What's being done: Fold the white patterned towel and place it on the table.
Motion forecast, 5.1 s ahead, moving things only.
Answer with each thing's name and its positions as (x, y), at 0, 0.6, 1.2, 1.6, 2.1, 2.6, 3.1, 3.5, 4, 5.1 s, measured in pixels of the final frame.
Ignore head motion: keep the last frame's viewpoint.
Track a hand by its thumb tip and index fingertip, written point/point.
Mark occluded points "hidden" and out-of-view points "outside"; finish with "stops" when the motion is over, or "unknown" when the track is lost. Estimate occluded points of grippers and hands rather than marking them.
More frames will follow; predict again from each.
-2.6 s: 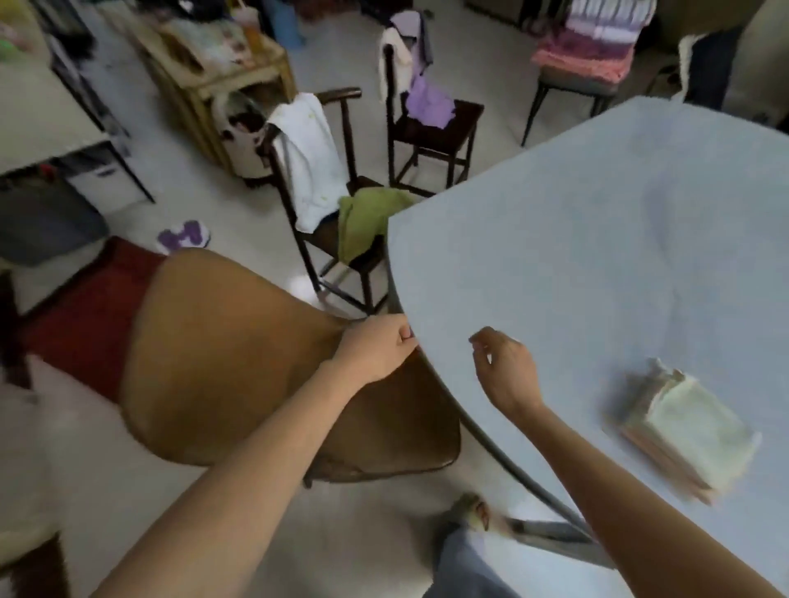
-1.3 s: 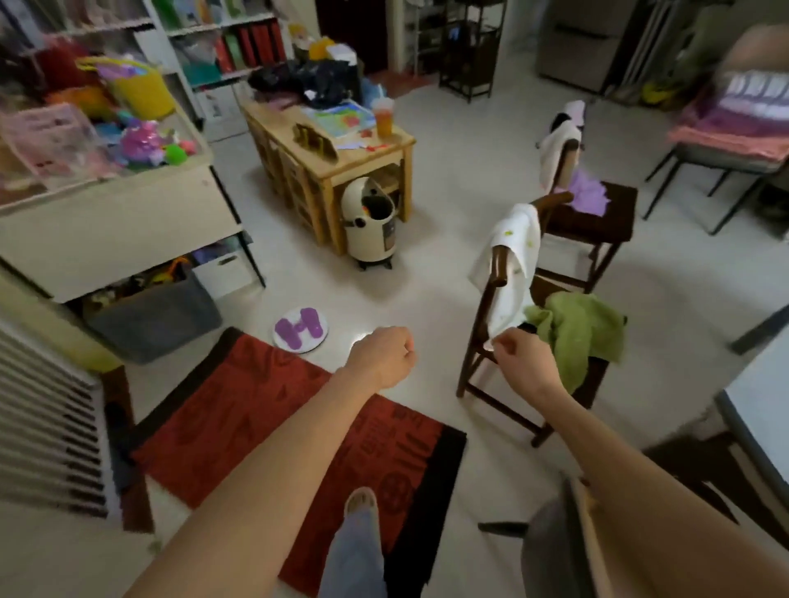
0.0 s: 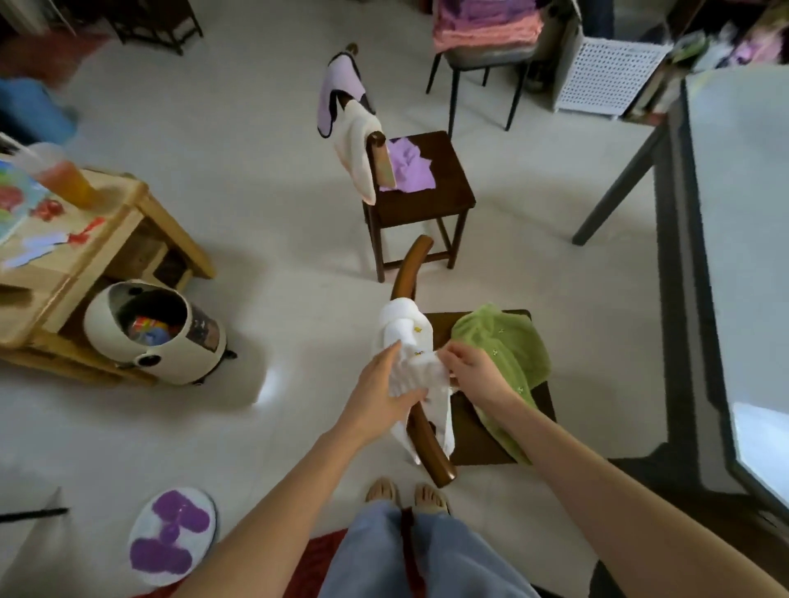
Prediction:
white towel with yellow pattern: (414, 364) (600, 409) (674, 457) (752, 475) outside outside (779, 387) outside outside outside
left hand: (428, 385)/(402, 340) (660, 360)/(656, 350) outside outside outside outside outside outside outside outside
right hand: (439, 353)/(440, 372) (745, 302)/(710, 321) outside outside outside outside outside outside outside outside

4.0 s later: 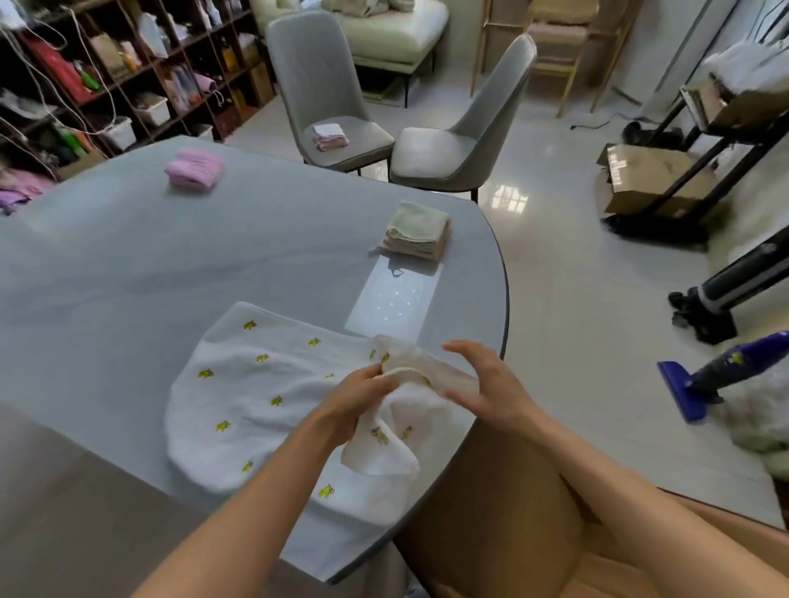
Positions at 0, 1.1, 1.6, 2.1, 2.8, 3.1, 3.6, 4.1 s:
white towel with yellow pattern: (308, 407) (316, 425) (342, 447) (287, 433) (292, 416) (267, 410) (200, 358) (193, 373)
left hand: (402, 386)/(413, 375) (411, 411)/(403, 434) (416, 392)/(416, 414) (167, 414)/(162, 434) (203, 406)/(198, 408) (167, 383)/(143, 392) (121, 324)/(95, 323) (116, 306)/(65, 306)
right hand: (443, 389)/(443, 351) (485, 390)/(478, 392) (485, 343)/(481, 346) (271, 322)/(254, 322) (249, 347)/(245, 347) (247, 329)/(247, 327) (267, 252)/(276, 248) (281, 211)/(293, 215)

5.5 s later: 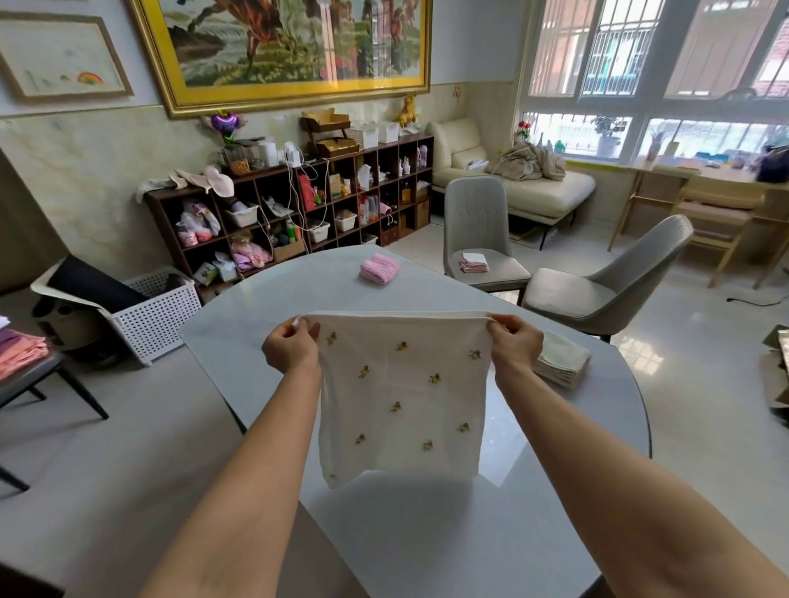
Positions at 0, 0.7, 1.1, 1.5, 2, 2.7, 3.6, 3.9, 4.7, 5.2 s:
white towel with yellow pattern: (401, 395) (410, 396) (418, 405) (431, 451) (434, 515) (433, 475) stops
left hand: (301, 321)/(302, 320) (296, 332)/(289, 328) (315, 336)/(320, 332) (363, 417)/(347, 426) (343, 414)/(343, 423) (358, 394)/(359, 389) (355, 547)/(349, 536) (329, 550)/(322, 542) (433, 588)/(450, 543) (423, 578)/(447, 536)
right hand: (488, 321)/(484, 313) (483, 314)/(503, 300) (503, 328)/(505, 328) (529, 387)/(525, 393) (514, 393)/(511, 400) (472, 398)/(475, 381) (402, 560)/(401, 513) (396, 572)/(396, 517) (519, 542)/(536, 520) (535, 545)/(538, 532)

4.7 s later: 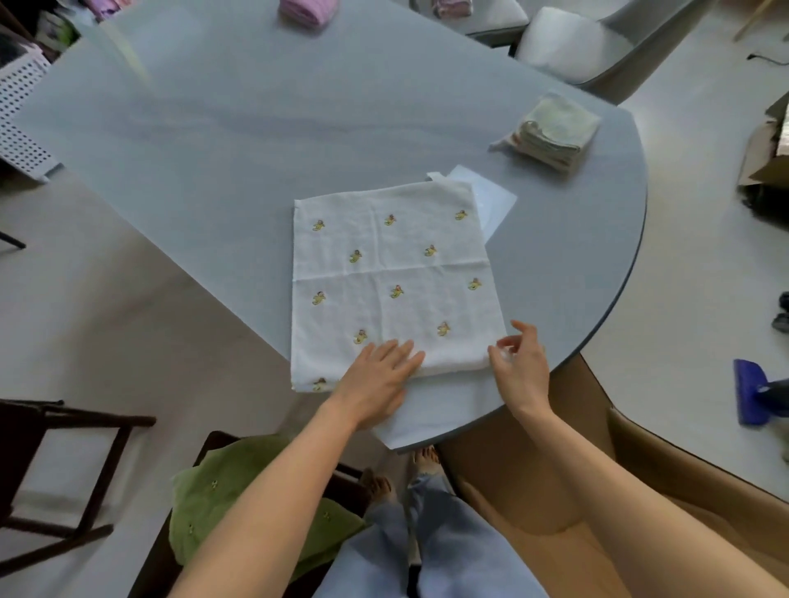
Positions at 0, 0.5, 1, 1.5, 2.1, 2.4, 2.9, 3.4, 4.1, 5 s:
white towel with yellow pattern: (394, 284) (398, 284) (401, 283) (398, 287) (399, 303) (401, 302) (404, 383) (403, 342) (402, 337) (402, 329)
left hand: (401, 388)/(419, 349) (391, 381)/(416, 343) (327, 389)/(365, 342) (311, 375)/(353, 327) (368, 378)/(393, 345) (358, 373)/(384, 338) (371, 434)/(368, 432) (350, 286)/(346, 288) (418, 278)/(411, 274) (411, 307)/(383, 273)
right hand: (492, 344)/(512, 321) (507, 343)/(512, 331) (459, 389)/(433, 352) (466, 361)/(450, 324) (465, 382)/(445, 333) (467, 367)/(449, 319) (494, 396)/(482, 394) (482, 283)/(469, 281) (473, 276)/(473, 268) (451, 324)/(464, 285)

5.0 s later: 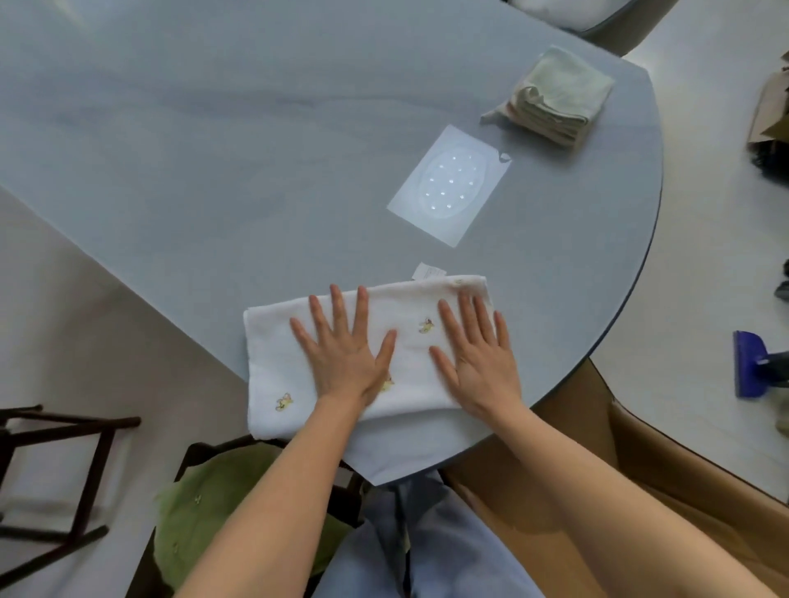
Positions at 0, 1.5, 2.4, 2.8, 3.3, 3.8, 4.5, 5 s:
white towel with yellow pattern: (380, 355) (373, 363) (426, 344) (441, 350) (444, 366) (424, 361) (415, 419) (445, 382)
left hand: (390, 330)/(356, 288) (251, 374)/(251, 393) (484, 351)/(444, 283) (403, 307)/(389, 270) (400, 341)/(386, 334) (364, 366)/(343, 352) (319, 406)/(274, 391) (354, 397)/(356, 397)
right hand: (436, 346)/(450, 300) (360, 350)/(360, 306) (457, 285)/(464, 296) (473, 297)/(473, 295) (446, 309)/(456, 292) (455, 315)/(476, 298) (471, 363)/(469, 266) (489, 345)/(484, 321)

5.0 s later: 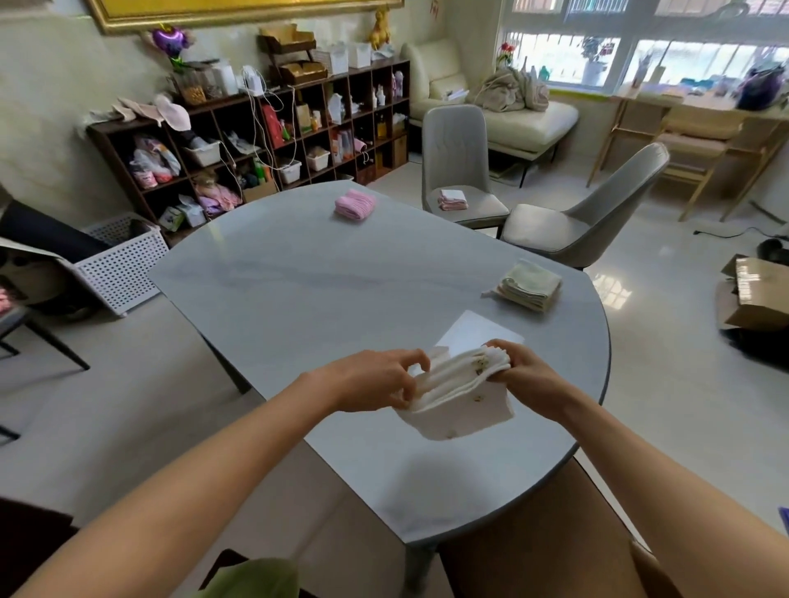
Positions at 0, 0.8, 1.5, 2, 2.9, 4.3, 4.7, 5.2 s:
white towel with yellow pattern: (456, 395) (451, 398) (439, 410) (432, 358) (441, 347) (476, 321) (470, 329) (446, 361)
left hand: (408, 395)/(408, 401) (415, 417)/(405, 409) (412, 366)/(413, 385) (409, 361)/(408, 353) (384, 340)/(398, 362) (448, 341)/(426, 332) (411, 377)/(402, 374) (206, 576)/(199, 580)
right hand: (479, 377)/(475, 365) (475, 384)/(472, 376) (452, 392)/(450, 399) (438, 363)/(439, 363) (457, 337)/(453, 324) (492, 340)/(501, 318) (480, 351)/(482, 336) (268, 487)/(263, 491)

